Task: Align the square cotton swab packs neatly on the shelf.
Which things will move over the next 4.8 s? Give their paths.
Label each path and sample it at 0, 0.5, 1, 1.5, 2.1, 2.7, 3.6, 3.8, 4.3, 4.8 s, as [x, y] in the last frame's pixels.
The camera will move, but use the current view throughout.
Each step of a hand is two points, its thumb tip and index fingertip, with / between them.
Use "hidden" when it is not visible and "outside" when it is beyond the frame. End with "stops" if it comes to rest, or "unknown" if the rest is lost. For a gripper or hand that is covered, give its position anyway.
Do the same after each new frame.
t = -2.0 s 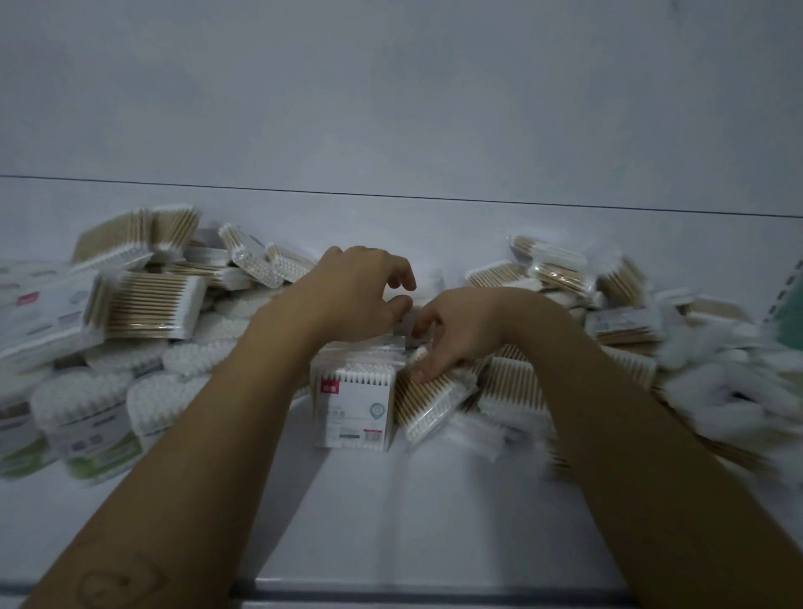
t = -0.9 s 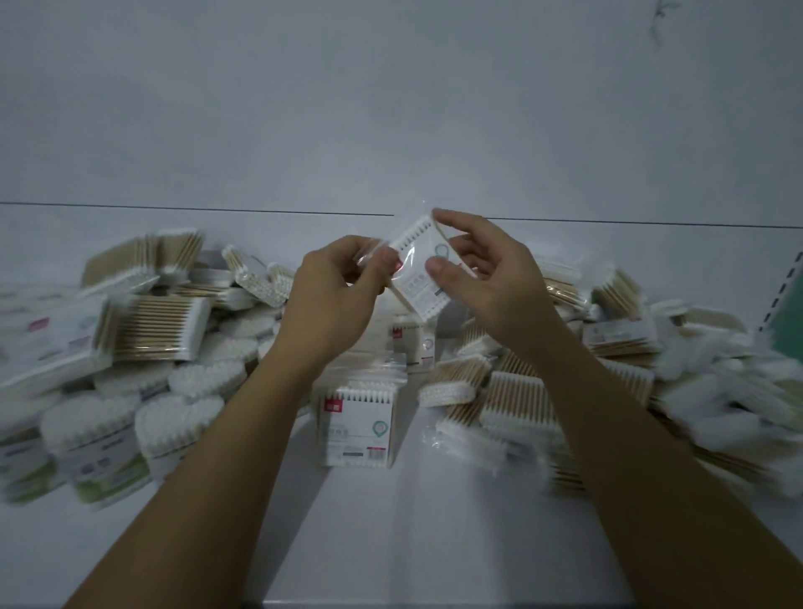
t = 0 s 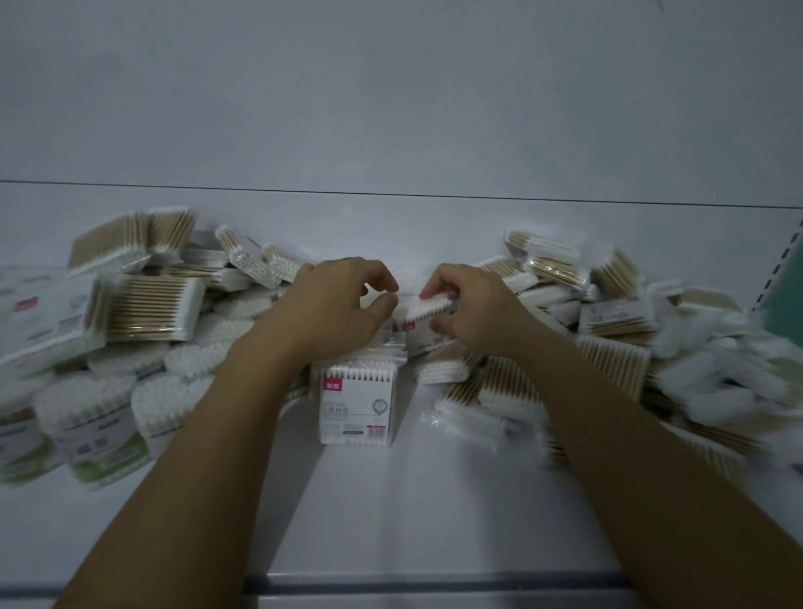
square cotton swab pack: [427, 324] [432, 336] [422, 338] [420, 340] [420, 340] [420, 340] hidden hidden hidden hidden
square cotton swab pack: [445, 364] [445, 364] [445, 364] [445, 384] [439, 305] [416, 248] [423, 346] [426, 352] stops
square cotton swab pack: [512, 389] [512, 389] [512, 389] [512, 389] [512, 389] [512, 389] [512, 389] [512, 389] [545, 397] [459, 280]
left hand: [396, 290]/[398, 285] [400, 294]/[409, 294] [402, 304]/[425, 305] [429, 320]/[439, 314] [420, 277]/[424, 257] [417, 257]/[390, 194] [402, 298]/[417, 292] [414, 297]/[422, 295] [475, 345]/[473, 320] [488, 321]/[464, 222]
right hand: [431, 325]/[425, 301] [436, 326]/[437, 308] [422, 315]/[423, 299] [445, 400]/[434, 337] [459, 224]/[442, 257] [453, 251]/[448, 212] [418, 324]/[417, 306] [437, 324]/[431, 294] [484, 396]/[473, 347] [452, 232]/[436, 258]

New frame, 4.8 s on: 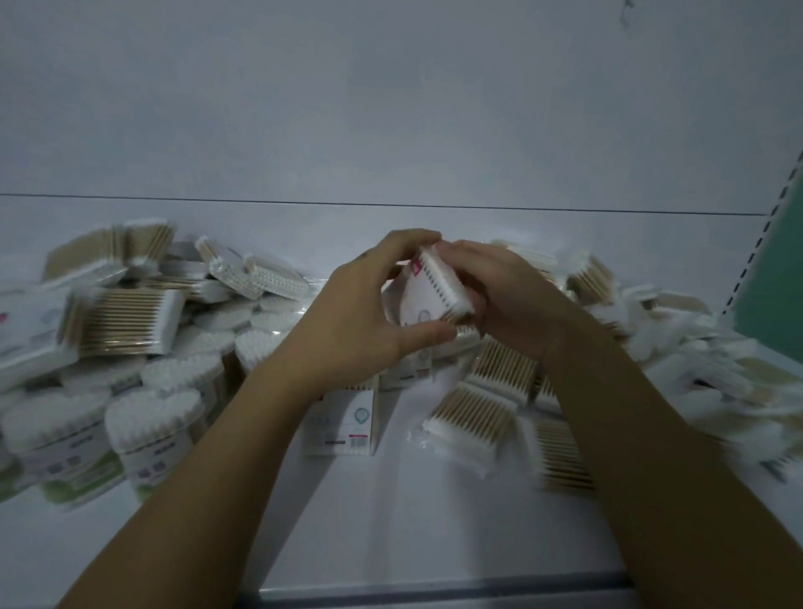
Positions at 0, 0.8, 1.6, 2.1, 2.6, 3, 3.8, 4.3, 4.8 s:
square cotton swab pack: [433, 291] [422, 341] [414, 370] hidden hidden hidden hidden hidden hidden
square cotton swab pack: [467, 424] [467, 424] [467, 424] [485, 388] [453, 364] [417, 373] [396, 372] stops
square cotton swab pack: [561, 455] [561, 455] [561, 455] [561, 455] [561, 455] [561, 455] [586, 464] [513, 404] [464, 387]
left hand: [466, 331]/[442, 234] [384, 294]/[396, 280] [421, 327]/[424, 318] [468, 395]/[462, 336] [460, 393]/[445, 361] [401, 408]/[388, 374] [623, 501]/[579, 420] [480, 347]/[475, 373] [379, 405]/[340, 361]
right hand: [431, 243]/[416, 269] [425, 327]/[414, 312] [440, 361]/[446, 334] [478, 377]/[474, 378] [485, 362]/[474, 347] [440, 353]/[434, 335] [564, 406]/[534, 368] [513, 394]/[491, 336] [460, 360]/[457, 333]

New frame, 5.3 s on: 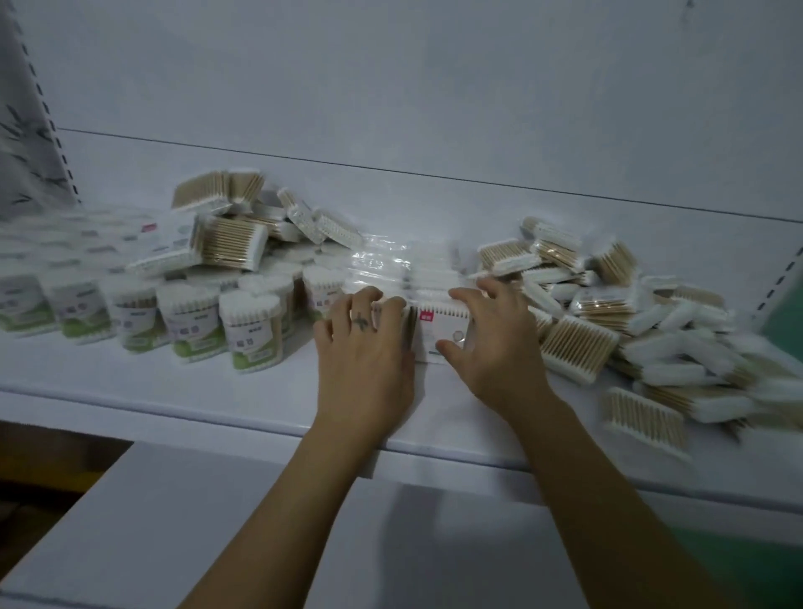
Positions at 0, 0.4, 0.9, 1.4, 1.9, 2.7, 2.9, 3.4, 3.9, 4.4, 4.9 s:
square cotton swab pack: hidden hidden hidden hidden hidden [501, 260] [518, 228] [531, 190] [507, 167] [505, 215] [496, 228]
left hand: [405, 340]/[394, 314] [409, 358]/[396, 314] [447, 364]/[439, 323] [524, 292]/[505, 261] [484, 243]/[471, 222] [478, 247]/[471, 230] [480, 242]/[482, 212] [519, 205]/[509, 177] [490, 172]/[466, 179] [487, 218]/[482, 183] [482, 230]/[484, 211]
right hand: [438, 344]/[454, 294] [444, 343]/[452, 292] [505, 360]/[517, 306] [539, 298]/[533, 276] [483, 276]/[485, 257] [503, 306]/[490, 277] [508, 266]/[504, 239] [527, 226]/[504, 191] [509, 197]/[498, 180] [496, 227]/[493, 206] [503, 242]/[509, 230]

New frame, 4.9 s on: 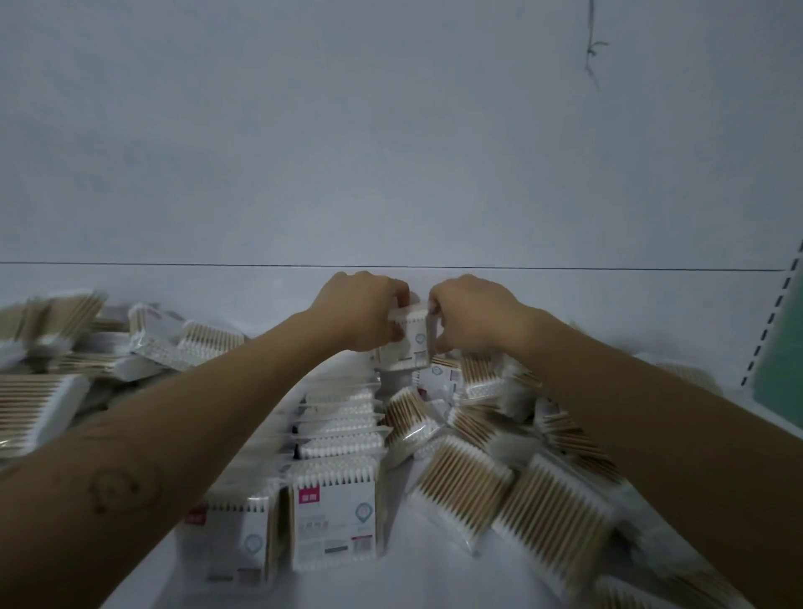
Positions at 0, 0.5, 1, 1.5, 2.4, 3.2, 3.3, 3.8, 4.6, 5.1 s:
square cotton swab pack: [408, 337] [417, 319] [414, 362] [420, 360] [396, 386] [396, 386] [396, 386] [396, 386] [396, 386] hidden
square cotton swab pack: [409, 424] [409, 424] [409, 424] [409, 424] [421, 403] [427, 297] [422, 288] [420, 333] [403, 329] [411, 365]
square cotton swab pack: [435, 383] [435, 383] [435, 383] [435, 383] [435, 383] [435, 383] [435, 383] [435, 383] [435, 383] [447, 397]
left hand: [403, 326]/[405, 300] [402, 309]/[399, 287] [400, 357]/[400, 335] [400, 352]/[401, 342] [385, 353]/[388, 333] [425, 286]/[420, 268] [421, 281]/[414, 258] [396, 329]/[393, 288] [390, 325]/[391, 299] [400, 360]/[394, 334]
right hand: [432, 338]/[439, 320] [454, 387]/[453, 365] [463, 389]/[452, 370] [456, 385]/[447, 360] [435, 437]/[422, 384] [447, 281]/[439, 266] [439, 273]/[438, 253] [401, 313]/[390, 287] [424, 360]/[441, 314] [449, 408]/[447, 388]

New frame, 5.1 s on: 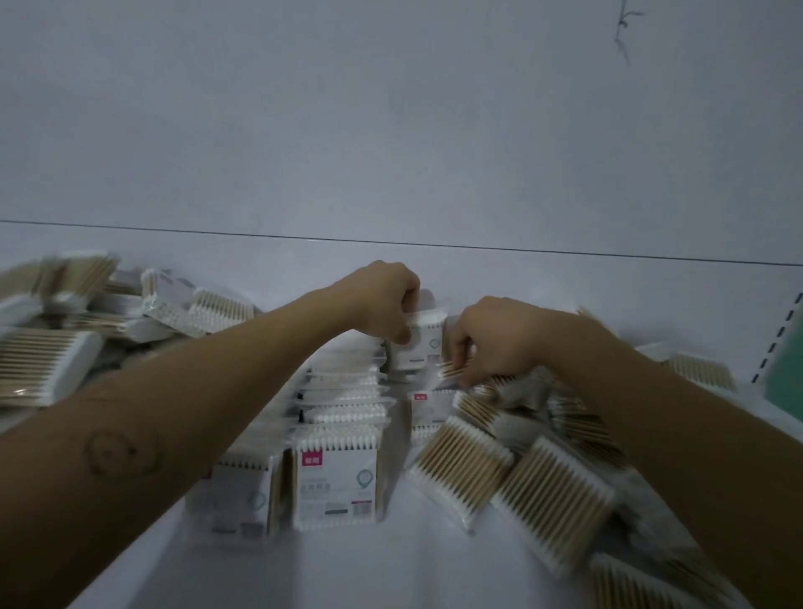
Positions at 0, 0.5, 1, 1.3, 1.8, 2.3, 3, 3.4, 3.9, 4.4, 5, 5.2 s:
square cotton swab pack: [418, 342] [408, 360] [407, 365] [407, 364] [406, 361] [406, 361] [406, 361] hidden hidden hidden hidden hidden
square cotton swab pack: [452, 374] [447, 357] [449, 366] [451, 361] [430, 290] [407, 226] [417, 282] [423, 351] [423, 369] [414, 368] stops
square cotton swab pack: hidden hidden hidden hidden [484, 339] [484, 339] [431, 388] [456, 405] [462, 413] [469, 417] [449, 419] [445, 421]
left hand: [407, 336]/[403, 310] [421, 344]/[432, 309] [415, 350]/[447, 333] [415, 351]/[436, 323] [418, 307]/[418, 254] [388, 245]/[369, 231] [398, 270]/[392, 250] [417, 325]/[418, 308] [413, 344]/[408, 329] [413, 356]/[399, 344] [410, 342]/[402, 349] [415, 345]/[398, 352]
right hand: [454, 386]/[453, 367] [452, 383]/[457, 370] [454, 375]/[453, 363] [460, 375]/[449, 350] [439, 286]/[440, 281] [422, 240]/[431, 222] [426, 396]/[426, 367] [464, 415]/[452, 395] [465, 410]/[456, 396] [425, 401]/[458, 387] [410, 444]/[437, 410] [417, 438]/[442, 417]

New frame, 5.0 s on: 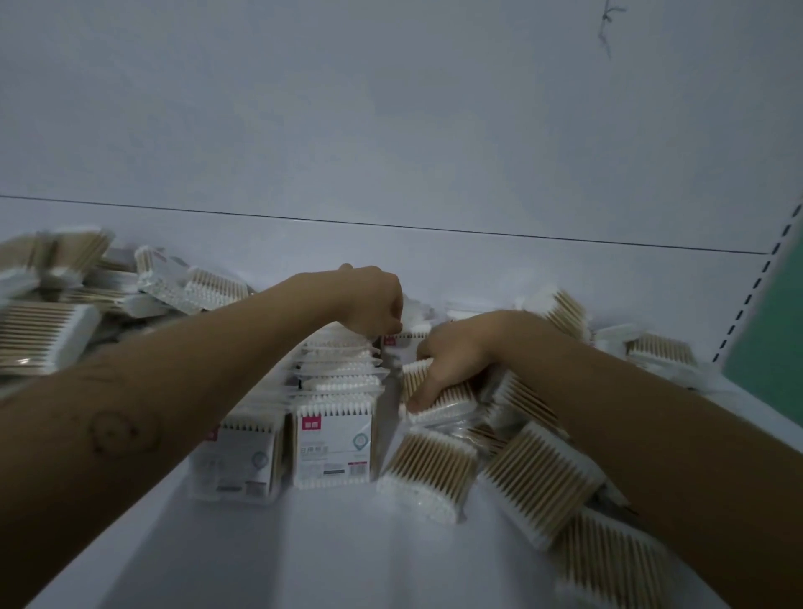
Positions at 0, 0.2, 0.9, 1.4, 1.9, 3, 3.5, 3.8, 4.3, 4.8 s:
square cotton swab pack: [437, 392] [434, 393] [464, 259] [435, 234] [419, 287] [412, 355] [407, 353] hidden hidden hidden
square cotton swab pack: [417, 393] [417, 393] [417, 393] [417, 393] [417, 393] [417, 393] [415, 405] [409, 402] [417, 392] [408, 370]
left hand: [401, 320]/[392, 327] [405, 323]/[388, 330] [462, 292]/[453, 249] [426, 234]/[405, 175] [419, 274]/[414, 243] [401, 334]/[396, 319] [402, 336]/[387, 327] [408, 330]/[409, 312] [400, 320]/[411, 294] [387, 310]/[399, 279]
right hand: [401, 412]/[426, 384] [407, 407]/[430, 390] [468, 279]/[481, 245] [439, 255]/[452, 212] [412, 280]/[428, 255] [454, 353]/[433, 349] [419, 409]/[436, 380] [420, 437]/[432, 406] [422, 397]/[422, 363] [405, 343]/[401, 312]

